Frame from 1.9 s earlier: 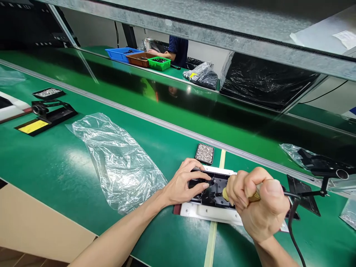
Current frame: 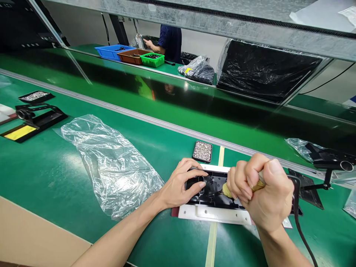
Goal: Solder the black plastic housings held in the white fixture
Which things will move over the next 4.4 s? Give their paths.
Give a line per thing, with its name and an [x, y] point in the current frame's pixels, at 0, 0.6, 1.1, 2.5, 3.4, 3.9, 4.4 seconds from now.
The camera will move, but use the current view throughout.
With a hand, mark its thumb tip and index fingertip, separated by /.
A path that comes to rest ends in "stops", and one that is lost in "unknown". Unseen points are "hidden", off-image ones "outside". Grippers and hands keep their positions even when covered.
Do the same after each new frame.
soldering iron with yellow handle: [240, 187] [242, 187] [242, 186] [241, 188] [241, 188] [240, 190] [249, 172]
right hand: [264, 157]/[254, 186] [271, 157]/[259, 188] [270, 156]/[257, 186] [269, 159]/[256, 189] [264, 160]/[253, 188] [268, 170]/[257, 194] [282, 139]/[271, 171]

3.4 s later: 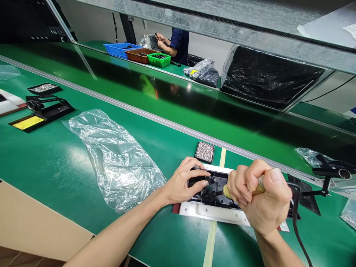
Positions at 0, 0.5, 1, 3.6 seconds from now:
soldering iron with yellow handle: [241, 190] [240, 191] [250, 175] [180, 165]
left hand: [207, 182]/[212, 176] [207, 182]/[212, 176] [203, 179]/[211, 176] [171, 135]/[179, 156]
right hand: [265, 163]/[253, 191] [268, 173]/[257, 197] [284, 144]/[272, 174] [211, 162]/[206, 156]

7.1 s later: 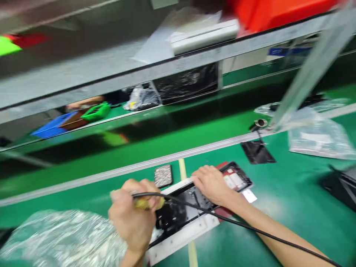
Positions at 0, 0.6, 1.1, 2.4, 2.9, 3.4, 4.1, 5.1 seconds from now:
soldering iron with yellow handle: [148, 202] [152, 198] [151, 195] stops
left hand: [117, 186]/[142, 198] [131, 180]/[155, 193] [129, 176]/[155, 191] [129, 176]/[155, 192] [128, 176]/[154, 193] [126, 177]/[153, 194] [127, 177]/[153, 193] [129, 175]/[156, 192]
right hand: [194, 177]/[195, 178] [199, 175]/[199, 175] stops

